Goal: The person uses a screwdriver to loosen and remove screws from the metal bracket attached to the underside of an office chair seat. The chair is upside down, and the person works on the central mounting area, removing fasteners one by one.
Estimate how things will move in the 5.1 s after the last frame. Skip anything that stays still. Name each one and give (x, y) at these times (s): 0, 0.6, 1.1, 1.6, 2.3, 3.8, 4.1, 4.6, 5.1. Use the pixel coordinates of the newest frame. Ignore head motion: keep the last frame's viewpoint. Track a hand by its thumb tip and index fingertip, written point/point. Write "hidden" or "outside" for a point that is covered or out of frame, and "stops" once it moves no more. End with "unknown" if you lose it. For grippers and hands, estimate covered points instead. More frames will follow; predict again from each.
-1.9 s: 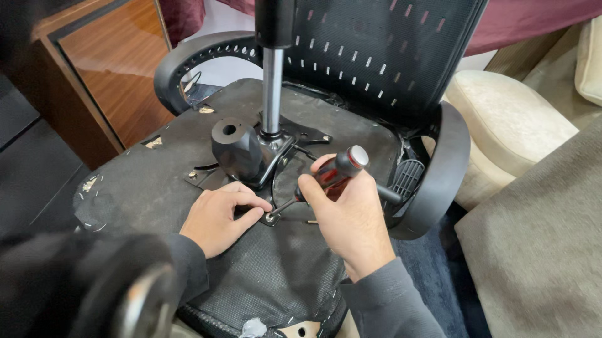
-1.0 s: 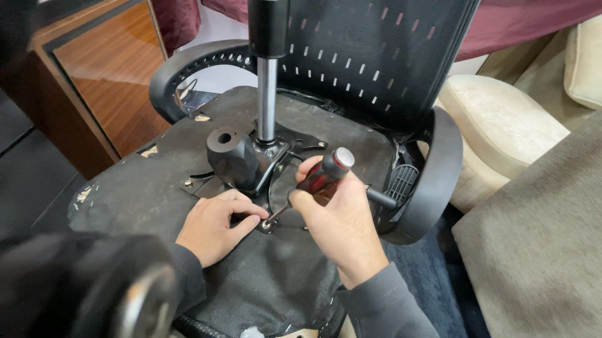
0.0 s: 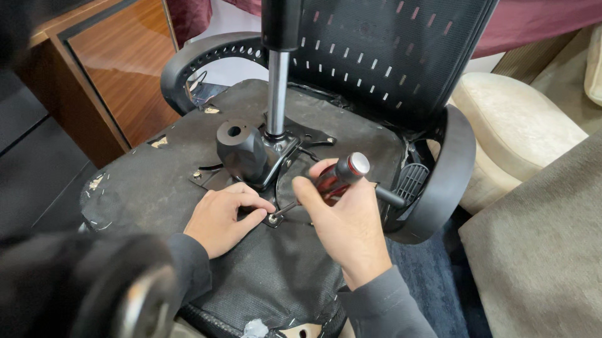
left hand: (264, 213)/(271, 208) (262, 214)/(269, 209) (263, 213)/(268, 209) (262, 216)/(268, 209) (278, 227)/(276, 212) stops
right hand: (298, 188)/(311, 179) (304, 184)/(315, 178) (305, 192)/(318, 180) (308, 190)/(318, 178) (294, 185)/(309, 174) (301, 191)/(310, 170) (300, 183)/(305, 182) (296, 184)/(306, 166) (303, 188)/(305, 170)

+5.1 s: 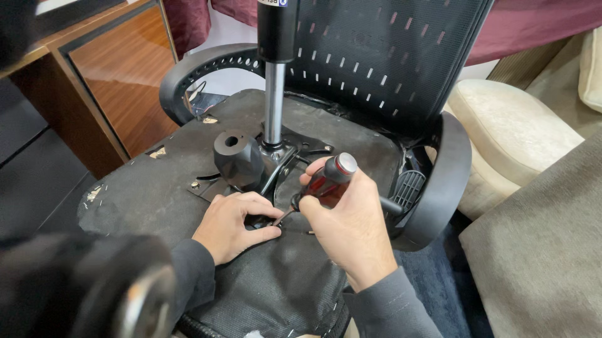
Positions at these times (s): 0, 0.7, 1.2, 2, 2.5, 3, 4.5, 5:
right hand: (303, 195)/(305, 177) (305, 196)/(310, 171) (302, 191)/(310, 184) (307, 191)/(317, 173) (305, 195)/(315, 173) (298, 188)/(303, 189) (304, 192)/(313, 187) (306, 196)/(308, 175)

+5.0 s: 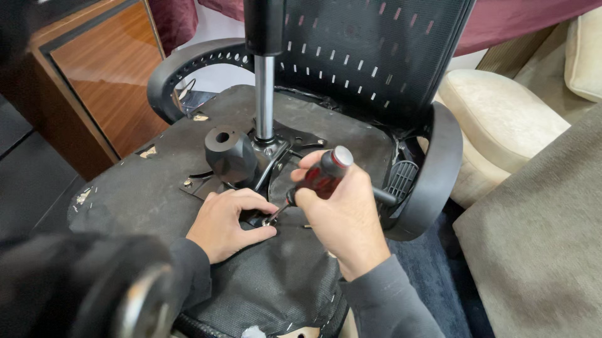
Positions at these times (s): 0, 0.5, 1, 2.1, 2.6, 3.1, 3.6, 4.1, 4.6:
right hand: (300, 191)/(302, 170) (298, 190)/(305, 185) (297, 201)/(296, 165) (294, 199)/(302, 181) (298, 188)/(304, 185) (302, 190)/(306, 165) (298, 188)/(310, 177) (310, 189)/(320, 161) (298, 173)/(310, 172)

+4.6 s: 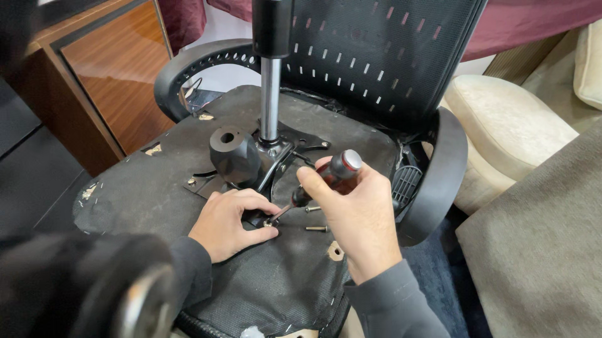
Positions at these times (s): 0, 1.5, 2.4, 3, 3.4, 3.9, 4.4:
red and black screwdriver: (325, 179) (328, 183) (322, 181) (324, 192) (326, 181) (310, 193) (325, 188)
right hand: (304, 176)/(316, 175) (311, 187)/(319, 158) (296, 191)/(307, 186) (291, 185)/(304, 182) (306, 192)/(315, 180) (283, 204)/(287, 173) (305, 198)/(315, 192)

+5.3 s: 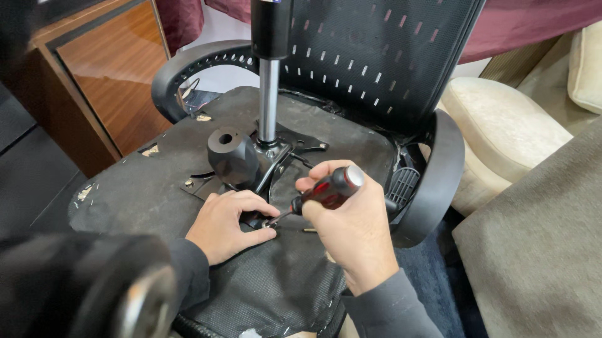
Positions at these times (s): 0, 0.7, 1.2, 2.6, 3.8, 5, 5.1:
right hand: (304, 199)/(309, 175) (311, 189)/(323, 162) (307, 195)/(323, 179) (298, 194)/(310, 176) (309, 192)/(319, 162) (296, 202)/(305, 187) (299, 208)/(302, 187)

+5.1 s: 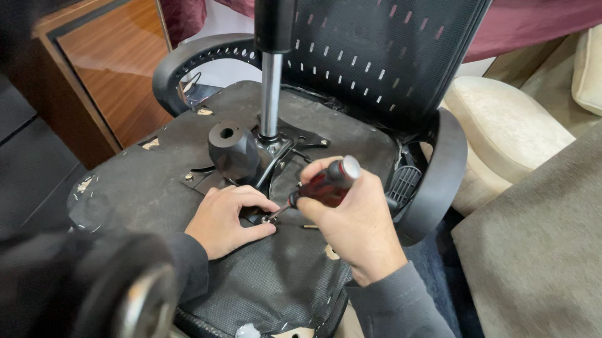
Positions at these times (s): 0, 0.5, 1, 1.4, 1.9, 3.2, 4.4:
right hand: (301, 203)/(305, 183) (315, 192)/(331, 159) (308, 180)/(323, 173) (303, 199)/(310, 176) (296, 200)/(315, 174) (307, 182)/(321, 173) (313, 186)/(323, 156)

